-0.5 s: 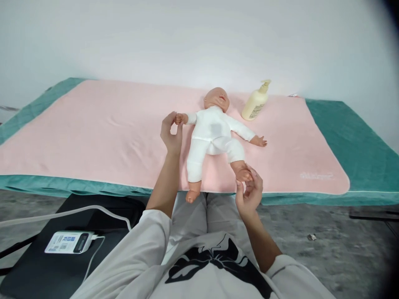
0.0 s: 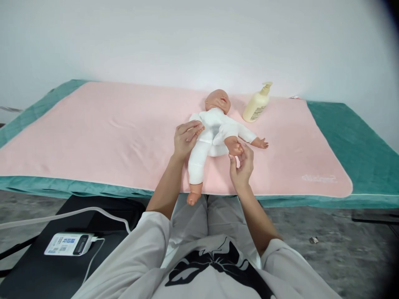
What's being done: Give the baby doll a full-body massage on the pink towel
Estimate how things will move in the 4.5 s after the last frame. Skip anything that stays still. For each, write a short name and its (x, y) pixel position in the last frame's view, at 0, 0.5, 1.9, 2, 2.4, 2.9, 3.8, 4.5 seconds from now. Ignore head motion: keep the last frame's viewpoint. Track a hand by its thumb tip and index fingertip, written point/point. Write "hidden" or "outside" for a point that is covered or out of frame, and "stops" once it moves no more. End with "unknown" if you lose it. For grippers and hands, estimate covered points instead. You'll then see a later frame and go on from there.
left hand: (200, 131)/(201, 127) (201, 133)/(203, 131) (174, 126)/(158, 122) (175, 127)/(158, 124) (176, 128)/(158, 127) (176, 128)/(158, 127) (180, 124)/(168, 114) (201, 131)/(199, 121)
right hand: (231, 156)/(241, 143) (231, 154)/(240, 140) (232, 191)/(238, 184) (231, 191)/(236, 184) (229, 192)/(234, 184) (226, 195)/(235, 184) (242, 212)/(247, 195) (235, 144)/(229, 143)

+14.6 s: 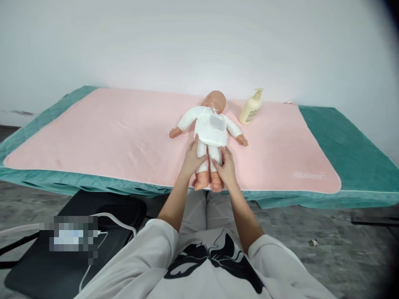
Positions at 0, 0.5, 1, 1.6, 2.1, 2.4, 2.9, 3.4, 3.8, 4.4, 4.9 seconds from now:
left hand: (208, 155)/(198, 134) (215, 132)/(211, 138) (214, 136)/(213, 140) (213, 136)/(213, 137) (211, 134)/(213, 133) (211, 134)/(213, 134) (208, 128)/(209, 119) (210, 130)/(212, 122) (211, 128)/(212, 120) (213, 124)/(213, 121) (212, 125)/(212, 117)
right hand: (215, 159)/(221, 147) (223, 133)/(217, 137) (222, 136)/(216, 140) (219, 136)/(214, 136) (216, 136)/(213, 132) (216, 137)/(213, 134) (216, 130)/(214, 125) (215, 132)/(211, 125) (215, 128)/(213, 121) (216, 124)/(212, 123) (215, 124)/(213, 118)

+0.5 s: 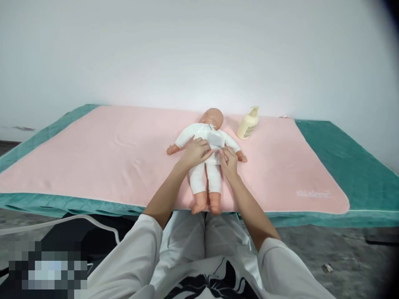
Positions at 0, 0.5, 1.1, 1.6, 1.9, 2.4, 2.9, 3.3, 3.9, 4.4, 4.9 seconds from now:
left hand: (213, 150)/(209, 155) (212, 153)/(211, 156) (211, 152)/(212, 154) (209, 151)/(211, 150) (210, 151)/(211, 150) (206, 145)/(207, 136) (208, 146)/(210, 138) (210, 144)/(210, 136) stops
right hand: (221, 151)/(216, 154) (220, 153)/(214, 156) (218, 153)/(213, 153) (215, 153)/(211, 149) (214, 153)/(211, 150) (214, 147)/(212, 141) (213, 148)/(209, 141) (214, 145)/(211, 137) (214, 140)/(210, 139) (213, 141)/(211, 134) (213, 140)/(211, 135)

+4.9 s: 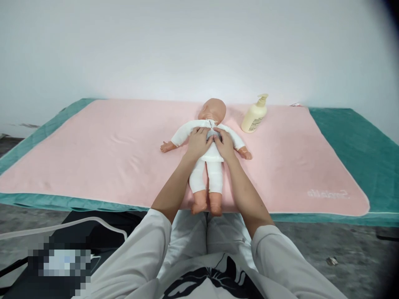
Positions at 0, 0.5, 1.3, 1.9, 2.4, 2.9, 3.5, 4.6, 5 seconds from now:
left hand: (211, 137)/(210, 129) (211, 132)/(211, 126) (210, 133)/(210, 122) (210, 133)/(209, 126) (203, 132)/(205, 135) (211, 153)/(208, 154) (209, 151)/(209, 155) (209, 149)/(211, 148) (210, 150)/(211, 145)
right hand: (214, 135)/(212, 129) (215, 132)/(213, 128) (214, 131)/(213, 125) (213, 130)/(211, 126) (220, 133)/(217, 129) (218, 152)/(213, 152) (219, 151)/(214, 157) (220, 149)/(214, 150) (218, 150)/(213, 146)

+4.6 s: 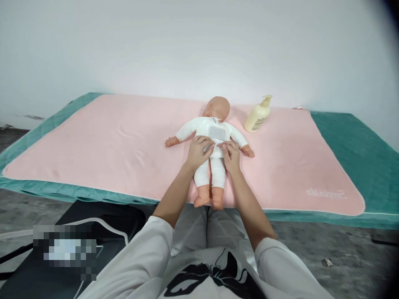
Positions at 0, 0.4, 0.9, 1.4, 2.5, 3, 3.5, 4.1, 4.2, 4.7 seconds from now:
left hand: (213, 145)/(215, 145) (213, 146)/(215, 142) (214, 147)/(215, 143) (208, 135)/(212, 134) (204, 132)/(213, 127) (206, 133)/(214, 130) (207, 132)/(214, 126) (208, 131)/(214, 129) (208, 131)/(214, 128) (209, 131)/(213, 123)
right hand: (224, 145)/(217, 146) (222, 146)/(217, 142) (222, 144)/(216, 144) (222, 132)/(218, 136) (221, 133)/(216, 128) (220, 133)/(216, 131) (218, 131)/(216, 127) (218, 129)/(216, 128) (219, 129)/(216, 127) (218, 130)/(216, 124)

